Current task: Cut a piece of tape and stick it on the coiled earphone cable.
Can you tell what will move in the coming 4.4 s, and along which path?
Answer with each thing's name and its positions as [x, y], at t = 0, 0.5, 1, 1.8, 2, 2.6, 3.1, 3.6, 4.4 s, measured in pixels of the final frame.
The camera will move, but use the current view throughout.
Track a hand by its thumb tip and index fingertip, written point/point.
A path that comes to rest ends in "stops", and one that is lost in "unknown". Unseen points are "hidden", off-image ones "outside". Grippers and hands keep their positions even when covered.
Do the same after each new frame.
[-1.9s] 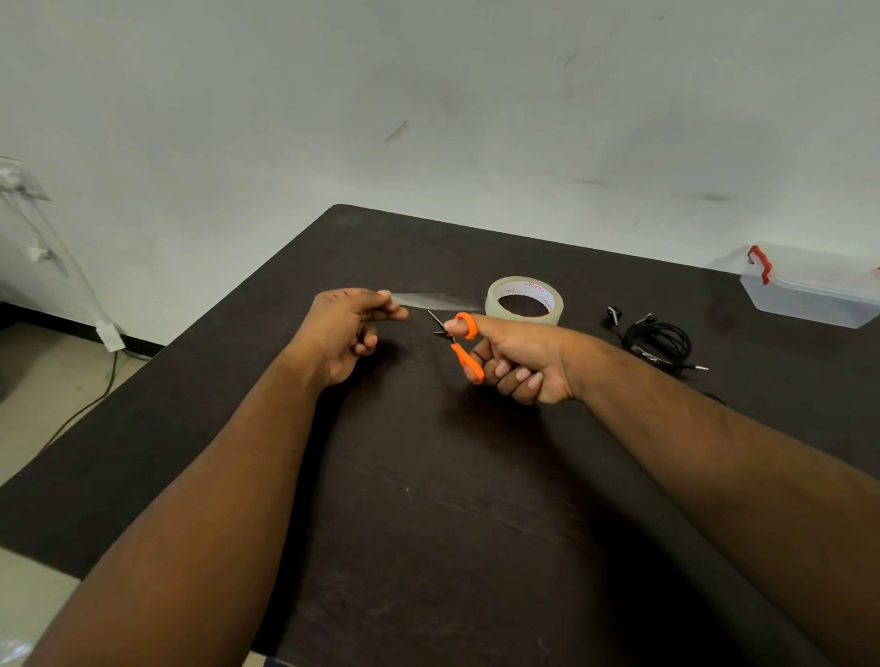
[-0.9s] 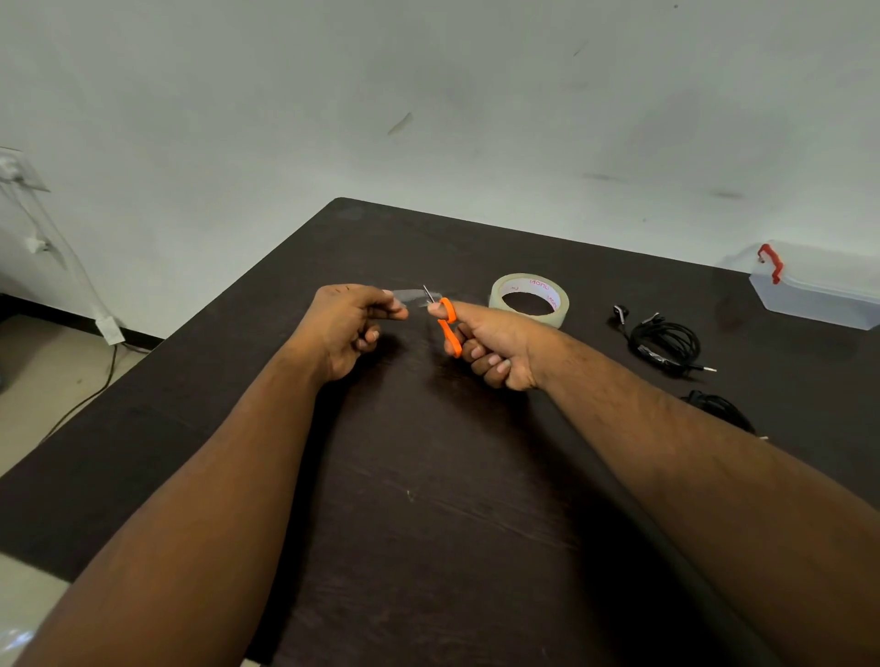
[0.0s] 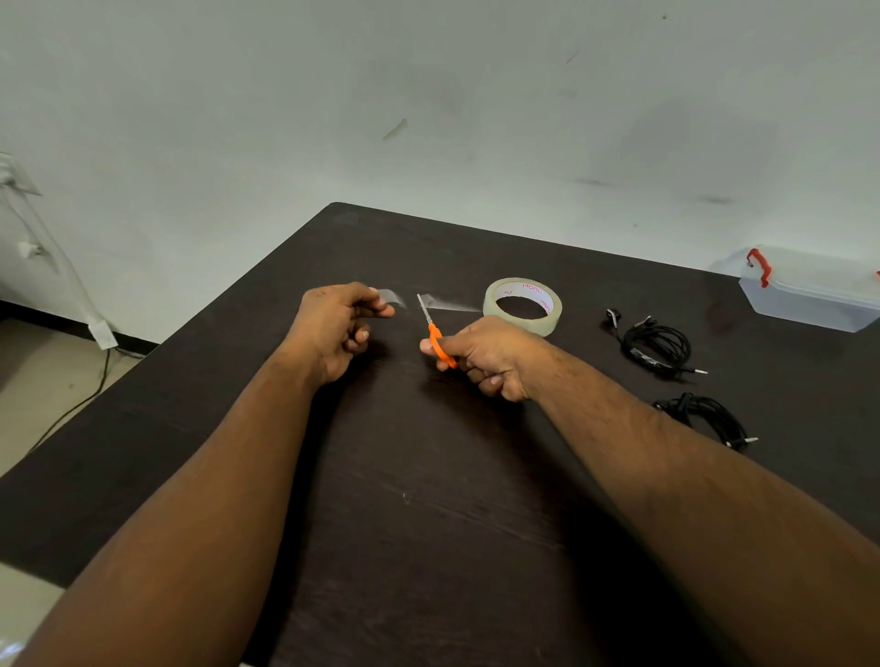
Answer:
orange-handled scissors: [435, 334] [447, 351] [429, 356] [416, 376] stops
small strip of clear tape: [392, 298] [381, 298] [385, 293] [416, 294] [448, 308] [582, 367] [746, 360] [734, 370] [747, 356]
coiled black earphones: [704, 418] [704, 418] [704, 418] [704, 418] [704, 418] [704, 418] [704, 418] [730, 433] [628, 364]
left hand: [375, 294]/[380, 306] [367, 292]/[375, 300] [378, 288]/[388, 301] [403, 291]/[411, 309] [438, 309]/[439, 321] [571, 366]/[570, 371] [683, 373]/[667, 383] [703, 409]/[679, 394] [607, 335]/[604, 343]
right hand: [419, 348]/[442, 369] [470, 351]/[484, 337] [456, 339]/[472, 344] [460, 364]/[462, 368] [476, 313]/[470, 283] [593, 373]/[592, 365] [748, 357]/[761, 355] [736, 364]/[741, 361] [743, 348]/[758, 347]

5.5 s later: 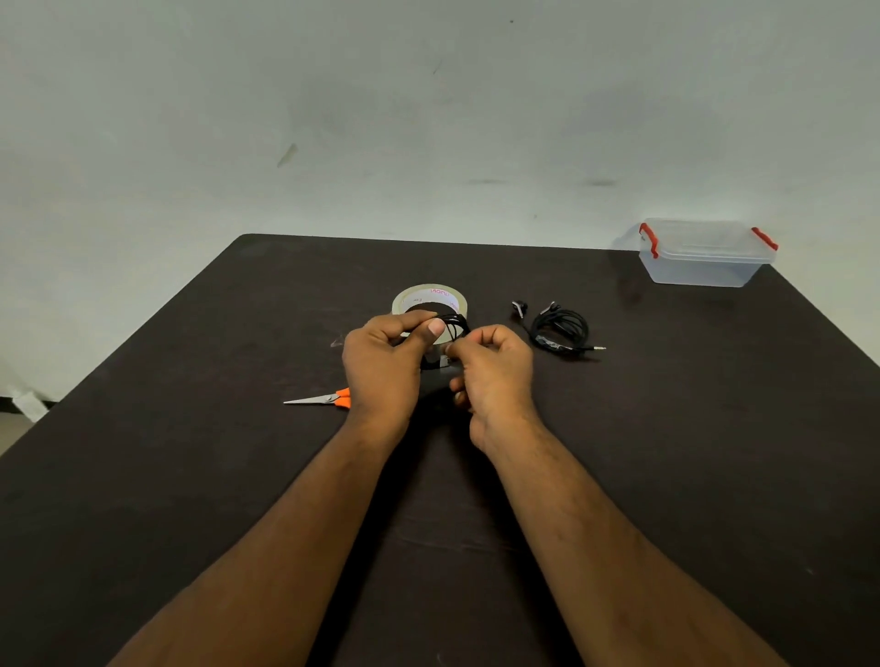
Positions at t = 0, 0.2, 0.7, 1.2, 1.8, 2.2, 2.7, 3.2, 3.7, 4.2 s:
coiled black earphones: [443, 347] [445, 346] [445, 352] [445, 353] [452, 354] [451, 357] [450, 370] [456, 370] stops
left hand: [438, 322]/[433, 309] [444, 323]/[441, 308] [450, 332]/[422, 286] [449, 331]/[448, 323] [442, 328]/[445, 311] [446, 329]/[446, 306] [449, 350]/[463, 321] [450, 339]/[456, 326] [450, 342]/[458, 328] [451, 355]/[456, 269]
right hand: [450, 352]/[459, 344] [451, 345]/[470, 339] [450, 332]/[482, 329] [451, 333]/[483, 332] [451, 332]/[487, 339] [458, 333]/[485, 333] [464, 334]/[494, 332] [491, 303]/[487, 313] [461, 329]/[459, 320] [463, 332]/[465, 325]

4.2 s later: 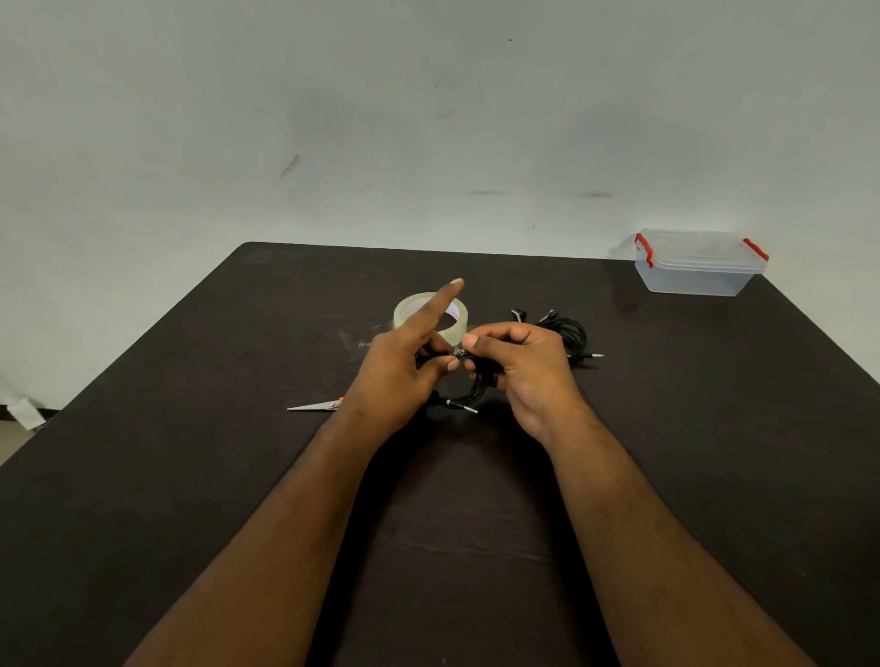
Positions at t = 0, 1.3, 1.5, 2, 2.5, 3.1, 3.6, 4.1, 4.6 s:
left hand: [452, 361]/[458, 278] [445, 345]/[460, 349] [443, 344]/[457, 345] [440, 351]/[453, 348] [466, 373]/[466, 346] [441, 348]/[448, 346] [436, 354]/[422, 330] [439, 344]/[450, 341] [400, 331]/[406, 322]
right hand: [464, 340]/[467, 333] [475, 342]/[471, 339] [459, 345]/[468, 335] [463, 344]/[458, 335] [463, 344]/[466, 332] [452, 352]/[472, 320] [456, 357]/[451, 337] [459, 351]/[450, 340] [484, 361]/[474, 360]

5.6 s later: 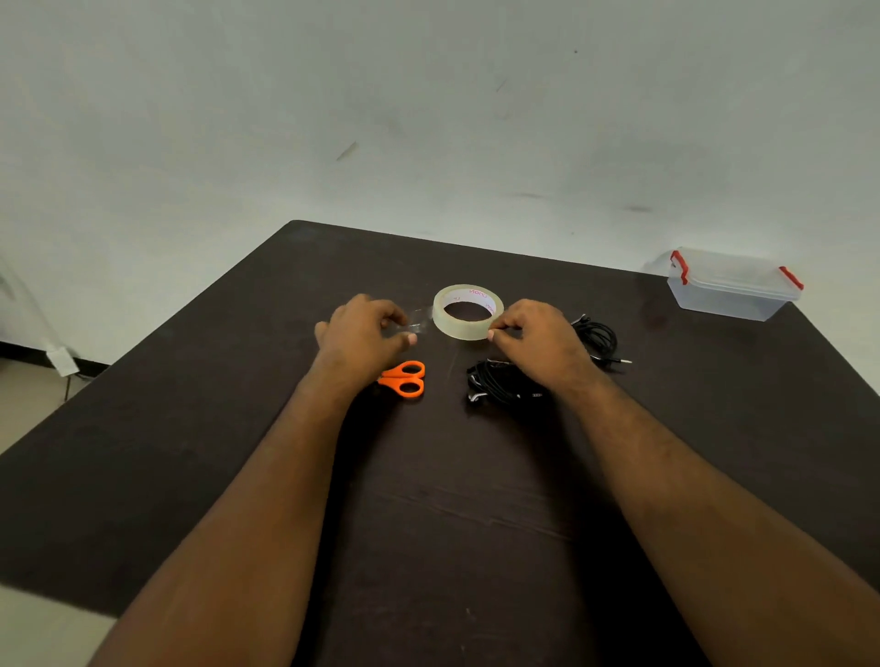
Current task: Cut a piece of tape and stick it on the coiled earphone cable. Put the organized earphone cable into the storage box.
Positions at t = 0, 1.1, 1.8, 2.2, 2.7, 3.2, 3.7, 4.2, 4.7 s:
coiled black earphones: [505, 384] [505, 384] [505, 384] [505, 384] [505, 384] [505, 384] [484, 377] [462, 369] [489, 312]
coiled black earphones: [595, 340] [595, 340] [595, 340] [595, 340] [595, 340] [595, 340] [595, 340] [582, 338] [586, 299]
clear plastic box with red latches: [730, 294] [733, 290] [604, 487] [558, 508] [547, 499] [546, 472] stops
clear plastic lid: [736, 274] [749, 265] [672, 496] [606, 533] [595, 518] [722, 358] [732, 432] [719, 435] [719, 435]
left hand: [416, 333]/[408, 319] [696, 274]/[672, 246] [513, 428]/[509, 397] [457, 458]/[466, 428] [457, 444]/[470, 419] [550, 337]/[569, 292] [613, 401]/[629, 401] [558, 385]/[515, 381] [535, 306]/[522, 314]
right hand: [492, 330]/[489, 330] [752, 287]/[759, 267] [676, 422]/[677, 414] [647, 453]/[644, 440] [643, 449]/[616, 461] [820, 272]/[731, 298] [756, 424]/[739, 419] [592, 347]/[595, 351] [605, 287]/[599, 298]

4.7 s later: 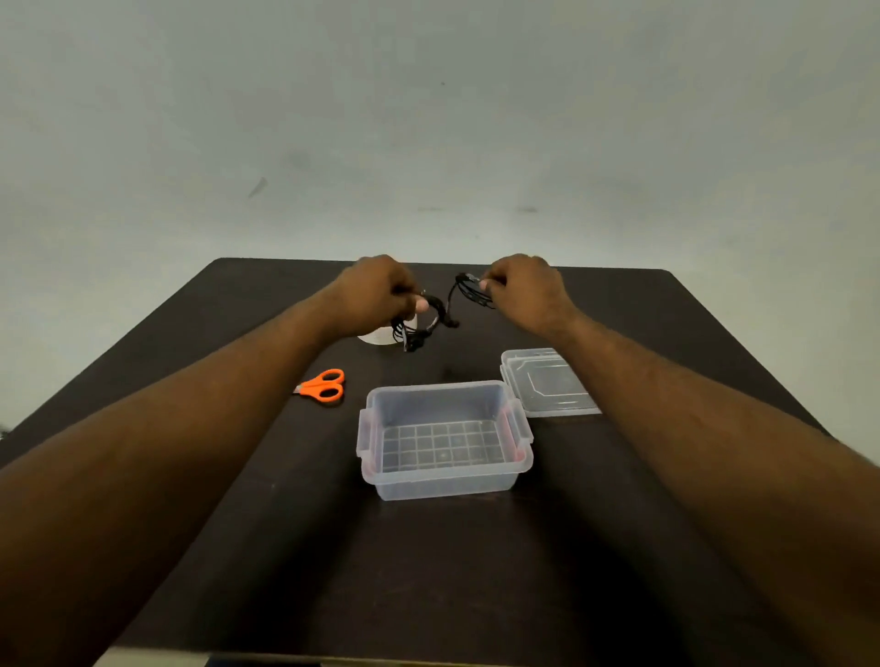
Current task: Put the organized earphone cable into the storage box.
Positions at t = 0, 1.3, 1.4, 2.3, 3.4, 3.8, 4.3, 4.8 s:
coiled black earphones: [418, 320] [411, 429] [411, 436] [406, 445] stops
coiled black earphones: [474, 292] [471, 411] [468, 415] [470, 433] stops
clear plastic box with red latches: [445, 441] [445, 441] [445, 441] [445, 441] [445, 441] [445, 441] [445, 441] [451, 458]
clear plastic lid: [553, 381] [553, 381] [553, 381] [553, 381] [486, 342] [450, 423] [443, 434] [447, 432]
left hand: [422, 302]/[413, 310] [406, 379]/[417, 376] [411, 396]/[412, 388] [423, 396]/[385, 398] [367, 295]/[392, 312] [386, 365]/[381, 365] [381, 391]/[378, 403] [381, 388]/[376, 435]
right hand: [483, 278]/[483, 289] [496, 382]/[486, 394] [492, 384]/[488, 396] [474, 415]/[480, 396] [473, 250]/[467, 262] [422, 348]/[432, 367] [414, 371]/[420, 389] [497, 382]/[510, 420]

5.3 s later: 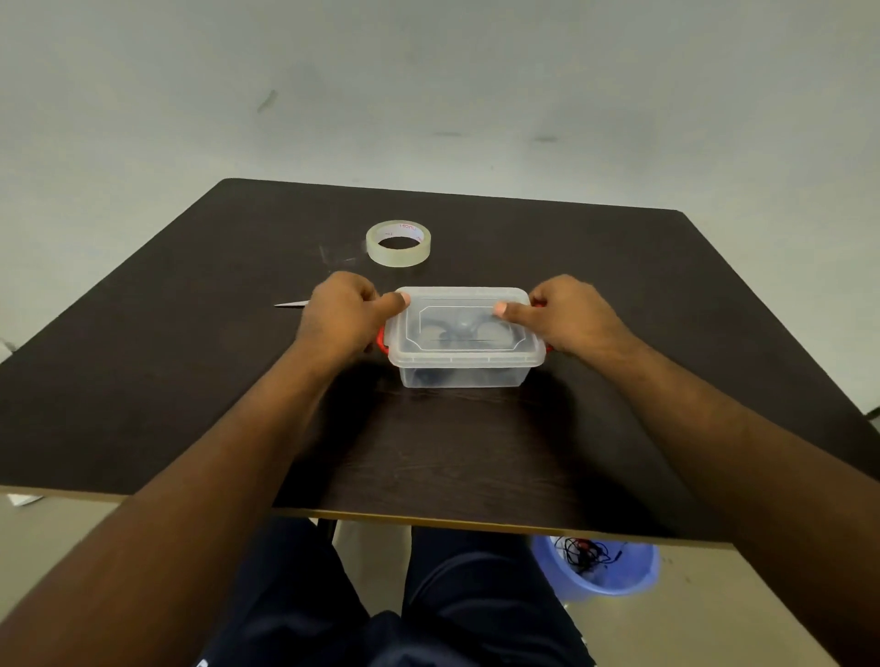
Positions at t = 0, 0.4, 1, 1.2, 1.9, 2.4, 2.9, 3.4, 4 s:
orange-handled scissors: [296, 304] [296, 304] [296, 304] [296, 304] [296, 304] [296, 304] [296, 304] [351, 289] [551, 259]
roll of clear tape: [399, 243] [399, 243] [399, 243] [399, 243] [399, 243] [399, 243] [399, 243] [405, 249] [644, 217]
coiled black earphones: [435, 341] [437, 341] [478, 286] [556, 242] [640, 201] hidden hidden hidden hidden
coiled black earphones: [487, 340] [490, 339] [528, 289] [597, 247] [667, 204] hidden hidden hidden hidden
clear plastic box with red latches: [465, 355] [462, 355] [501, 306] [569, 262] [647, 213] [657, 210] stops
clear plastic lid: [463, 325] [464, 324] [508, 273] [579, 229] [654, 189] stops
left hand: [406, 290]/[380, 320] [407, 289]/[380, 307] [446, 269]/[454, 279] [536, 238]/[535, 236] [630, 187]/[619, 194] [572, 274]/[564, 251] [356, 304]/[332, 264] [369, 296]/[341, 305] [557, 270]/[534, 272]
right hand: [492, 302]/[533, 326] [488, 307]/[525, 303] [528, 325]/[541, 271] [600, 275]/[614, 239] [677, 209]/[690, 181] [586, 243]/[601, 205] [404, 272]/[399, 224] [408, 258]/[410, 254] [646, 229]/[647, 215]

